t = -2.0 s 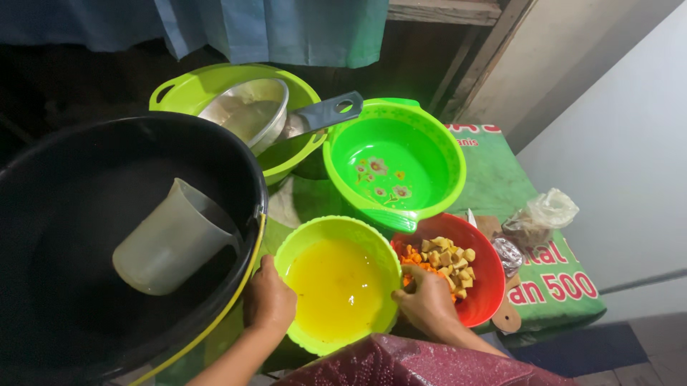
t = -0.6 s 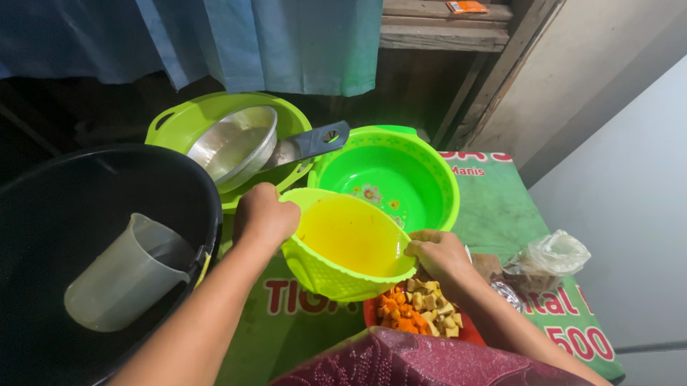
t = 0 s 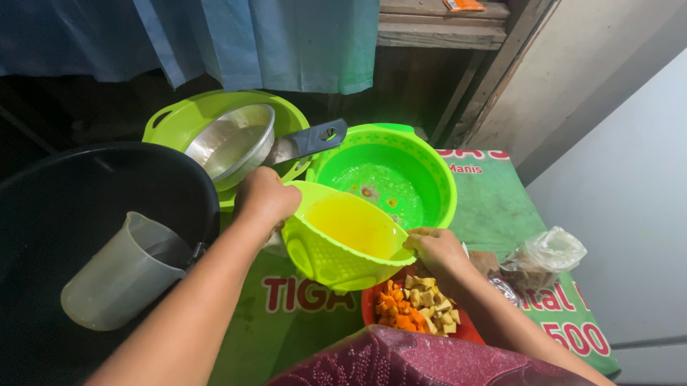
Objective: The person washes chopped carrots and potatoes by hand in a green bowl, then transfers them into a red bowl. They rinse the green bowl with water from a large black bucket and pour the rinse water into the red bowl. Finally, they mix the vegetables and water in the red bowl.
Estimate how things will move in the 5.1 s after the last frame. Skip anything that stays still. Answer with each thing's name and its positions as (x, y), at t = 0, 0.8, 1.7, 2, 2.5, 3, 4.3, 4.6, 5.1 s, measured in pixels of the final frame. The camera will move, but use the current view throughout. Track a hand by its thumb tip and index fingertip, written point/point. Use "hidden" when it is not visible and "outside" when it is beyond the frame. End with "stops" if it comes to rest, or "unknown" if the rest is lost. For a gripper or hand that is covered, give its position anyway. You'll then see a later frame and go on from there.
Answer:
small lime green scalloped bowl: (346, 237) (346, 226) (362, 195) (379, 186) (371, 193) (312, 244) (296, 293) (293, 303) (281, 316)
left hand: (290, 193)/(283, 198) (301, 161)/(293, 165) (350, 112)/(339, 123) (385, 105)/(364, 91) (371, 107)/(350, 105) (258, 256)/(252, 237) (257, 316)/(227, 297) (278, 331)/(251, 301) (268, 333)/(253, 308)
right hand: (409, 241)/(401, 237) (407, 237)/(411, 244) (405, 241)/(405, 242) (396, 242)/(392, 248) (394, 244)/(395, 245) (383, 234)/(380, 220) (268, 218)/(268, 211) (162, 237)/(65, 241) (154, 250)/(116, 224)

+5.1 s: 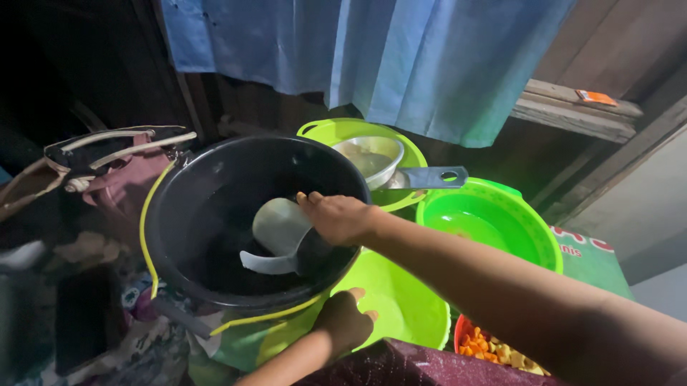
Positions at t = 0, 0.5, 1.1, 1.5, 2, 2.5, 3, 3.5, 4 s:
translucent plastic measuring jug: (287, 231) (292, 234) (409, 159) (436, 218) (405, 226) (414, 230) (429, 196) (341, 184) (317, 205)
left hand: (374, 314)/(360, 292) (371, 313)/(358, 294) (402, 285)/(405, 284) (405, 280)/(414, 277) (389, 271)/(401, 273) (388, 283)/(396, 279) (392, 300)/(401, 288) (386, 295)/(395, 291) (357, 295)/(360, 302)
right hand: (320, 216)/(298, 190) (314, 217)/(313, 214) (440, 175)/(428, 177) (440, 251)/(447, 227) (400, 259)/(401, 252) (406, 261)/(407, 256) (436, 243)/(437, 231) (361, 192)/(350, 197) (402, 268)/(403, 270)

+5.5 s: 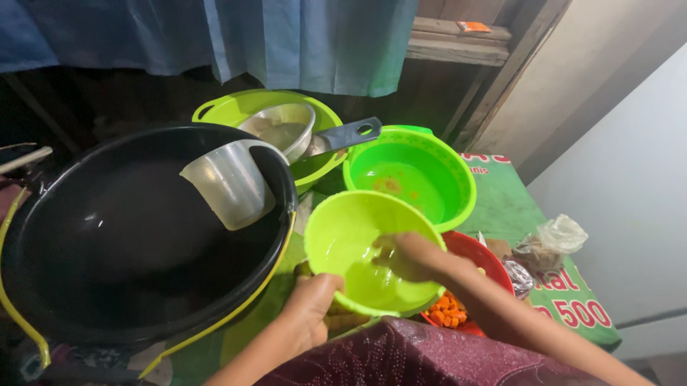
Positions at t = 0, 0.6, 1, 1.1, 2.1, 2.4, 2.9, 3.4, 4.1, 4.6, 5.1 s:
small lime green scalloped bowl: (374, 253) (424, 199) (437, 187) (434, 186) (452, 194) (447, 198) (437, 195) (433, 187) (431, 186) (432, 192) (417, 172)
left hand: (347, 288)/(350, 279) (398, 222)/(401, 213) (414, 206)/(416, 198) (416, 203)/(416, 194) (426, 215)/(430, 201) (426, 215)/(425, 198) (412, 217)/(414, 205) (408, 214)/(412, 205) (407, 211)/(409, 197) (412, 217)/(412, 200) (396, 198)/(394, 186)
right hand: (375, 262)/(376, 247) (422, 204)/(413, 207) (408, 200)/(390, 188) (416, 195)/(402, 179) (412, 206)/(398, 201) (429, 183)/(425, 180) (405, 198)/(392, 181) (426, 226)/(420, 224) (436, 214)/(432, 209) (424, 182)/(412, 160) (423, 203)/(414, 200)

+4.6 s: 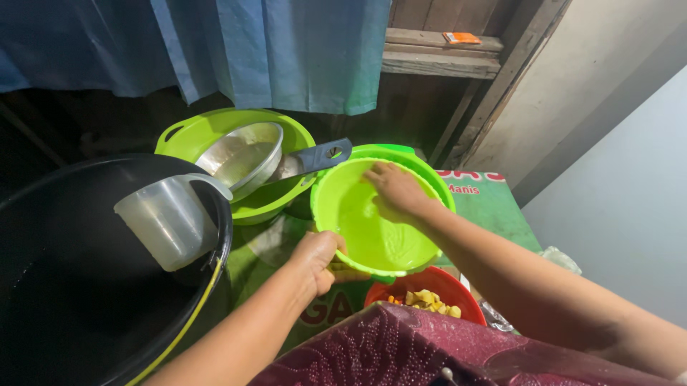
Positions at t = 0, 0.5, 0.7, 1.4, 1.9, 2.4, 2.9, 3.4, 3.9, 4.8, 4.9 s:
small lime green scalloped bowl: (379, 216) (363, 193) (363, 166) (381, 141) (402, 134) (395, 132) (380, 116) (376, 118) (384, 124) (293, 282) (286, 288)
left hand: (350, 246)/(356, 225) (336, 223)/(340, 209) (337, 199)/(342, 185) (345, 178)/(346, 168) (360, 176)/(369, 177) (366, 175)/(367, 181) (354, 167)/(354, 176) (348, 168)/(348, 170) (336, 176)/(335, 175) (272, 329)/(271, 337) (265, 337)/(264, 344)
right hand: (376, 204)/(362, 179) (372, 227)/(364, 223) (399, 167)/(409, 141) (416, 173)/(410, 180) (448, 160)/(441, 146) (447, 154)/(446, 121) (434, 141)/(434, 119) (441, 146)/(434, 123) (432, 159)/(432, 150) (363, 276)/(374, 285) (357, 285)/(369, 294)

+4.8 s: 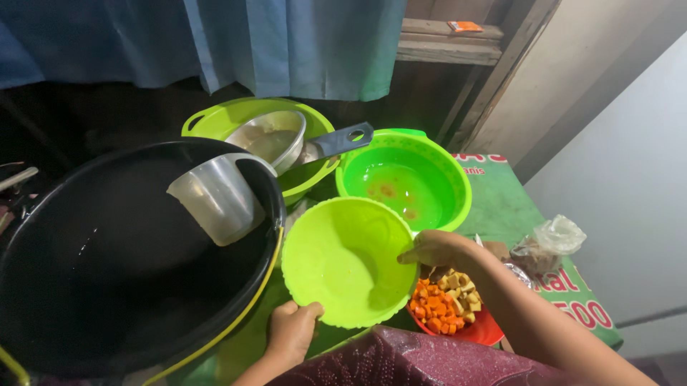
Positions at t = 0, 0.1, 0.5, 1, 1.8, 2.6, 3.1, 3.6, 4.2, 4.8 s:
small lime green scalloped bowl: (350, 262) (343, 267) (328, 285) (336, 287) stops
translucent plastic measuring jug: (219, 198) (219, 198) (219, 198) (219, 198) (216, 192) (247, 202) (207, 211) (210, 210) (204, 245) (198, 247)
left hand: (320, 308)/(320, 315) (313, 316)/(312, 322) (293, 324)/(294, 326) (291, 321)/(268, 333) (262, 228)/(261, 213) (209, 207)/(200, 199) (165, 247)/(173, 238) (160, 252)/(156, 230) (153, 251)/(152, 232) (129, 226)/(128, 215)
right hand: (399, 259)/(407, 267) (393, 267)/(403, 276) (379, 290)/(384, 274) (402, 287)/(394, 280) (309, 186)/(306, 167) (268, 172)/(263, 152) (192, 215)/(200, 195) (198, 246)/(190, 238) (215, 233)/(211, 229) (219, 225)/(216, 221)

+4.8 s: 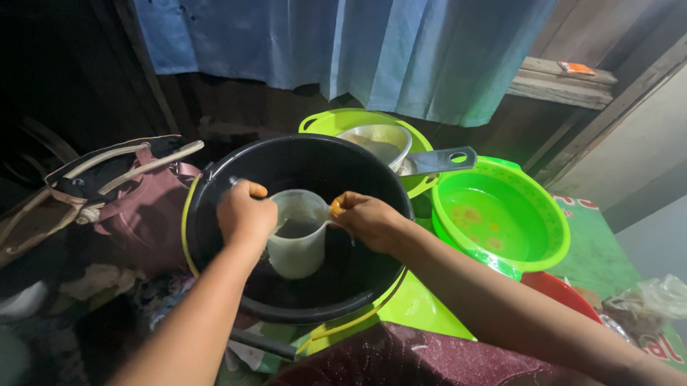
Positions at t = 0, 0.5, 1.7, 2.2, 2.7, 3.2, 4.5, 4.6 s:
translucent plastic measuring jug: (297, 233) (328, 192) (566, 305) (588, 328) (605, 341) (592, 348) (583, 342) (587, 341)
left hand: (262, 202)/(261, 193) (295, 151)/(300, 135) (557, 273)/(558, 265) (572, 295)/(573, 293) (571, 313)/(573, 311) (520, 310)/(526, 309) (472, 253)/(471, 254) (470, 250)/(467, 251)
right hand: (332, 215)/(329, 211) (386, 181)/(384, 176) (676, 300)/(664, 293) outside outside/(678, 322) (642, 311)/(632, 311) (629, 311)/(616, 312) (636, 307)/(627, 308)

